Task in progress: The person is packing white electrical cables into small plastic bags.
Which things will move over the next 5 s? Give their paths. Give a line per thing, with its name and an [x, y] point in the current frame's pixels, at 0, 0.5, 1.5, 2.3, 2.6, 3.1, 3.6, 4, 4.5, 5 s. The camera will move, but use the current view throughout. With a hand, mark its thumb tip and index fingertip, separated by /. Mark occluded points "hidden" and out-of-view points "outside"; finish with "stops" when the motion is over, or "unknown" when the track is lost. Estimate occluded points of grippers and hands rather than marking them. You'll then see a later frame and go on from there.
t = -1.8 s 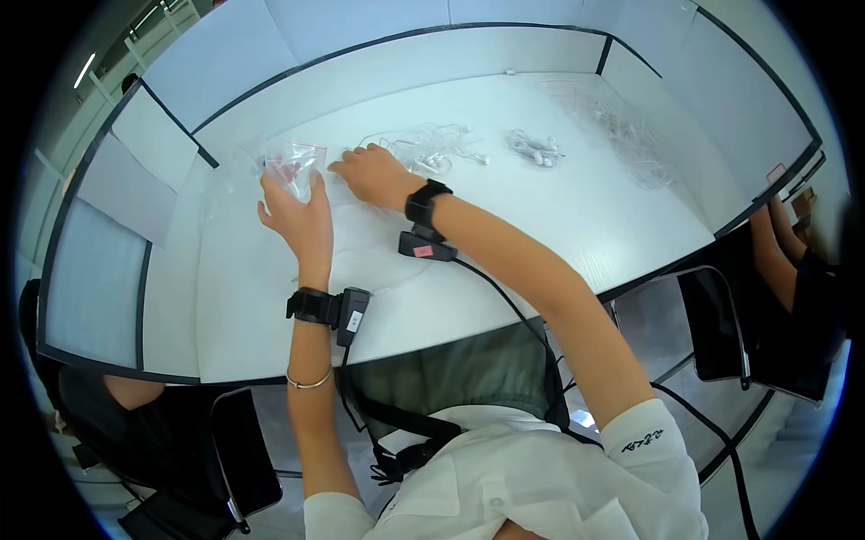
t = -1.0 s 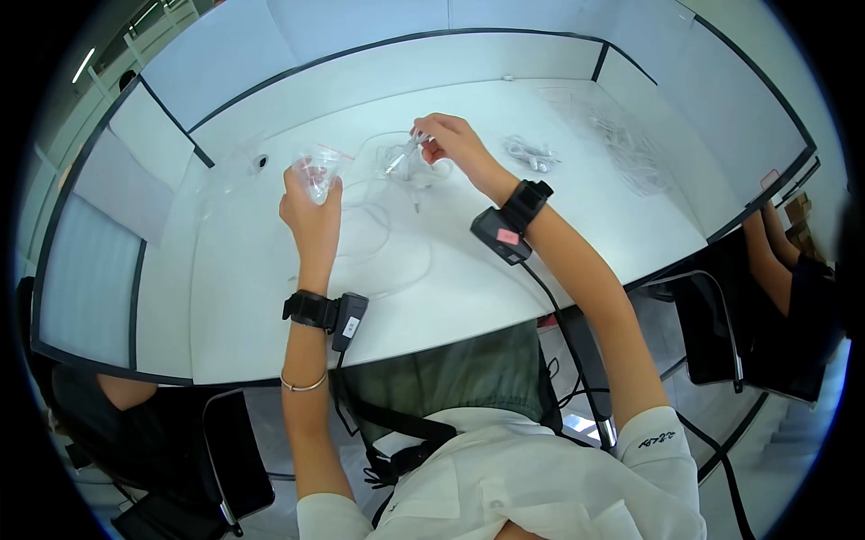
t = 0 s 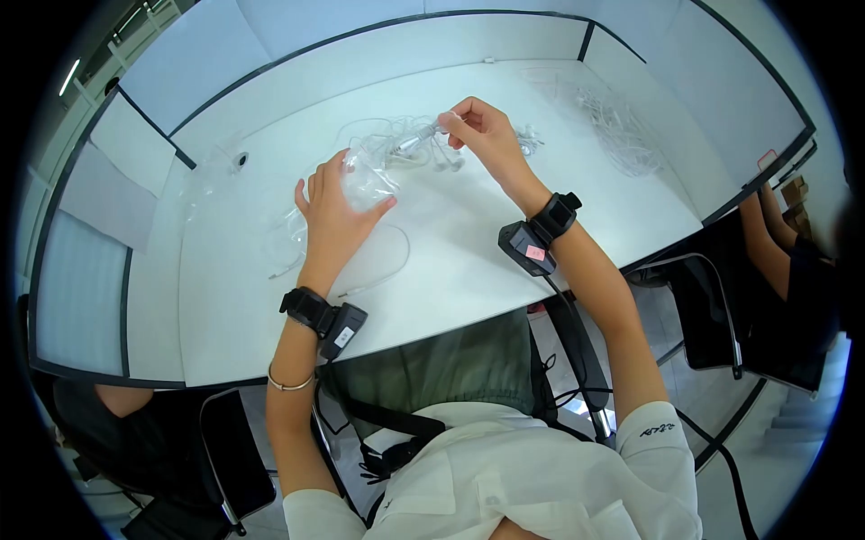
clear plastic zip bag: [366, 180] [382, 186] [397, 205] [395, 201] [389, 198] [392, 194] [396, 200] [403, 207] [373, 181] [365, 213]
bundled white cable: [415, 139] [386, 182] [396, 208] hidden hidden hidden hidden hidden hidden hidden
bundled white cable: [527, 142] [527, 142] [527, 142] [505, 127] [508, 135] [425, 180] [397, 195] [403, 211] hidden hidden
left hand: [389, 205]/[348, 154] [399, 209]/[367, 162] [411, 228]/[394, 170] [403, 222]/[387, 168] [399, 218]/[376, 162] [406, 216]/[378, 153] [403, 222]/[391, 163] [415, 228]/[407, 167] [401, 199]/[349, 156] [326, 157]/[339, 171]
right hand: [439, 123]/[446, 128] [418, 164]/[402, 161] [407, 200]/[393, 199] [493, 123]/[493, 120] [505, 139]/[514, 135] [416, 189]/[416, 183] [401, 188]/[389, 188] [395, 207]/[381, 213] [401, 176]/[397, 180] [408, 152]/[404, 157]

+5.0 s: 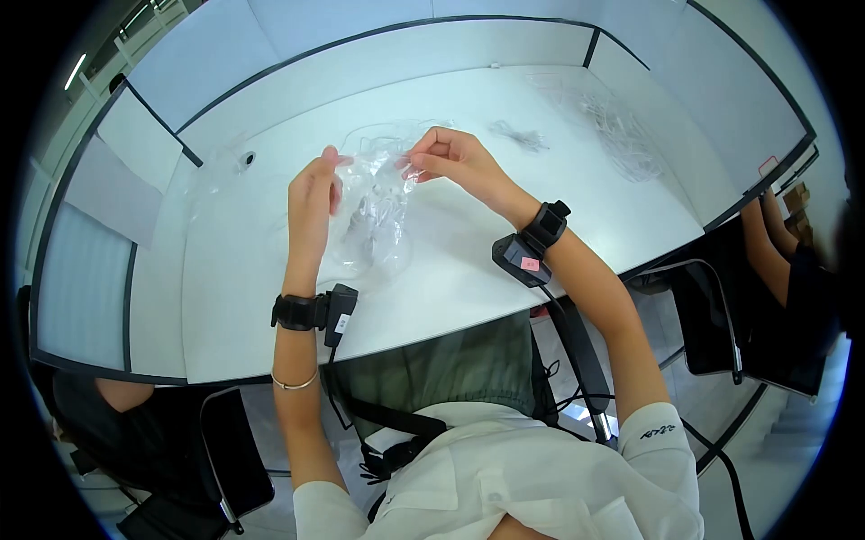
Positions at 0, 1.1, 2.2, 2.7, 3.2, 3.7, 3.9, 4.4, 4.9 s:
clear plastic zip bag: [373, 213] [402, 222] [410, 238] [415, 244] [413, 245] [414, 231] [418, 233] stops
left hand: [336, 157]/[348, 171] [359, 174]/[362, 180] [381, 182]/[381, 182] [391, 192]/[388, 185] [391, 189]/[384, 191] [372, 183]/[365, 185] [381, 182]/[375, 184] [378, 179]/[376, 188] [374, 177]/[380, 182]
right hand: [417, 155]/[413, 159] [427, 155]/[413, 145] [415, 175]/[416, 176] [410, 191]/[412, 187] [411, 185]/[416, 187] [420, 169]/[423, 170] [413, 177]/[415, 178] [421, 171]/[426, 172] [422, 173]/[424, 173]

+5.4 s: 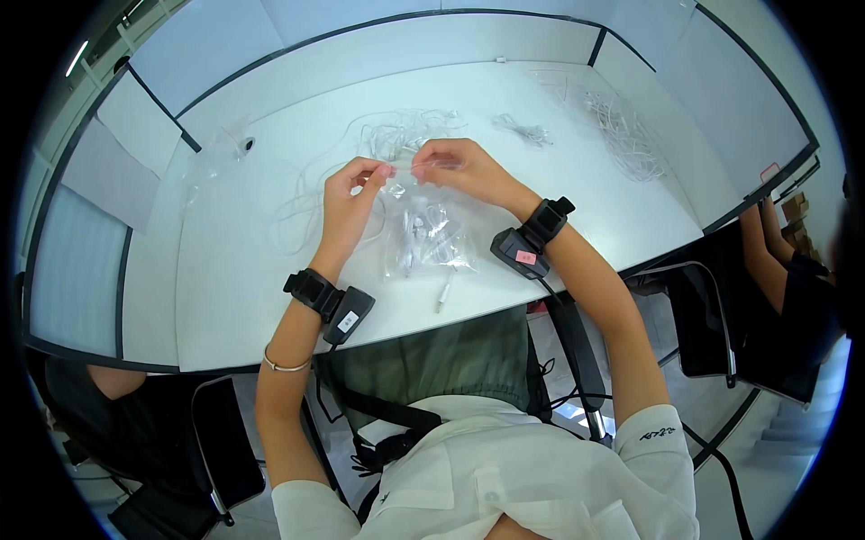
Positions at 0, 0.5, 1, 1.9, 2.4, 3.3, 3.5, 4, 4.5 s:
clear plastic zip bag: [426, 224] [413, 192] [415, 171] [629, 192] stops
long loose white cable: hidden hidden hidden [386, 242] [386, 242] [441, 117] [485, 81] [574, 86] [607, 108]
left hand: [385, 169]/[390, 172] [367, 154]/[384, 153] [389, 171]/[382, 155] [379, 165]/[391, 174] [383, 179]/[389, 182] [371, 168]/[373, 181] [366, 165]/[366, 184] [330, 166]/[334, 150] [217, 163]/[225, 137]
right hand: [419, 173]/[417, 173] [442, 142]/[432, 148] [430, 169]/[424, 165] [674, 161]/[685, 152] [435, 166]/[433, 147] [450, 108]/[439, 114] [501, 80]/[488, 80] [617, 94]/[609, 91] [629, 101]/[628, 101]

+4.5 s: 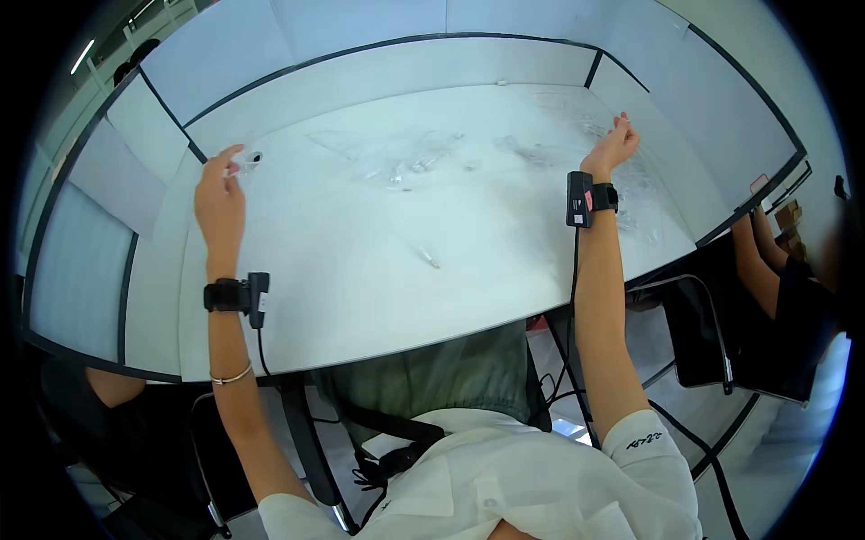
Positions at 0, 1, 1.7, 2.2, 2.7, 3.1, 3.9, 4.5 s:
long loose white cable: [601, 128] [581, 121] [458, 154] [494, 125] [520, 113] [452, 154] [512, 91] [471, 145]
tangled white cables and earphones: [406, 159] [407, 164] [394, 177] [409, 179] [320, 157] [323, 178] [322, 153] [338, 183]
left hand: [229, 174]/[238, 149] [220, 218]/[215, 171] [373, 177]/[363, 179] [334, 165]/[329, 166] [258, 150]/[257, 149] [305, 176]/[302, 162] [301, 188]/[309, 151] [321, 179]/[326, 173]
right hand: [623, 121]/[621, 121] [616, 104]/[614, 101] [411, 191]/[408, 172] [511, 97]/[519, 92] [528, 94]/[537, 94] [449, 149]/[447, 154] [543, 65]/[518, 83] [479, 134]/[473, 147]

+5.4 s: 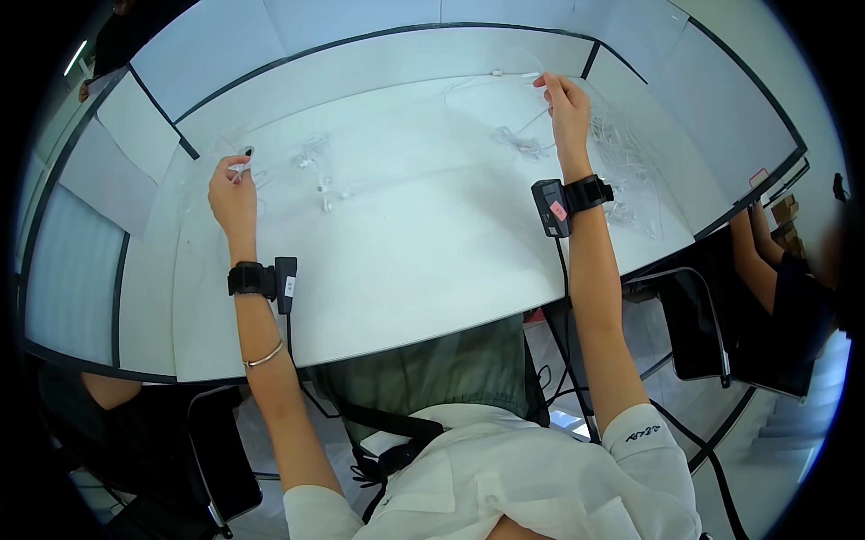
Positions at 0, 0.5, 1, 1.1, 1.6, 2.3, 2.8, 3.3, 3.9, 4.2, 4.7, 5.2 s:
long loose white cable: [520, 84] [559, 86] [512, 123] [515, 163] stops
tangled white cables and earphones: [309, 163] [307, 147] [345, 199] [351, 200] [367, 186] [388, 189] [362, 183] [385, 181] [393, 185] [391, 176] [350, 159] [328, 150]
left hand: [243, 172]/[246, 164] [226, 180]/[235, 164] [305, 163]/[315, 171] [312, 166]/[314, 176] [313, 168]/[306, 140] [374, 199]/[373, 188] [332, 171]/[330, 165] [371, 188]/[371, 164] [370, 176]/[355, 173] [353, 161]/[332, 170] [314, 162]/[319, 151] [279, 174]/[277, 164]
right hand: [550, 75]/[537, 88] [585, 81]/[567, 91] [528, 110]/[529, 86] [488, 109]/[480, 84] [398, 183]/[404, 177] [412, 158]/[410, 159] [406, 178]/[400, 173] [408, 177]/[395, 164] [417, 153]/[410, 151] [421, 145]/[417, 148] [424, 161]/[411, 162] [489, 109]/[481, 119]

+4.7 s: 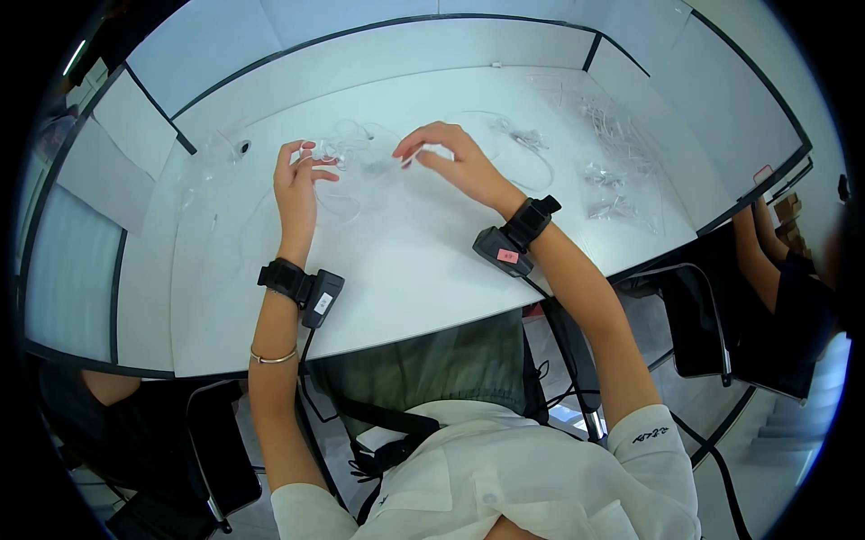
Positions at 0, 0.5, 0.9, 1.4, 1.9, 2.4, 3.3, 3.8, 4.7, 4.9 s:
tangled white cables and earphones: [345, 151] [323, 143] [320, 156] [334, 173] [372, 168] [374, 170] [391, 181] [380, 186] [375, 174] [375, 173]
left hand: [309, 155]/[314, 144] [274, 168]/[273, 158] [266, 177]/[268, 171] [283, 161]/[290, 146] [352, 174]/[360, 159] [368, 182]/[361, 163] [369, 174]/[372, 181] [353, 158]/[358, 165] [363, 172]/[360, 161] [366, 170]/[363, 158]
right hand: [420, 153]/[406, 155] [487, 100]/[479, 110] [531, 92]/[522, 106] [440, 146]/[436, 139] [397, 180]/[389, 148] [399, 172]/[399, 166] [408, 155]/[410, 152] [397, 176]/[399, 169] [392, 215]/[392, 199] [387, 212]/[388, 192]

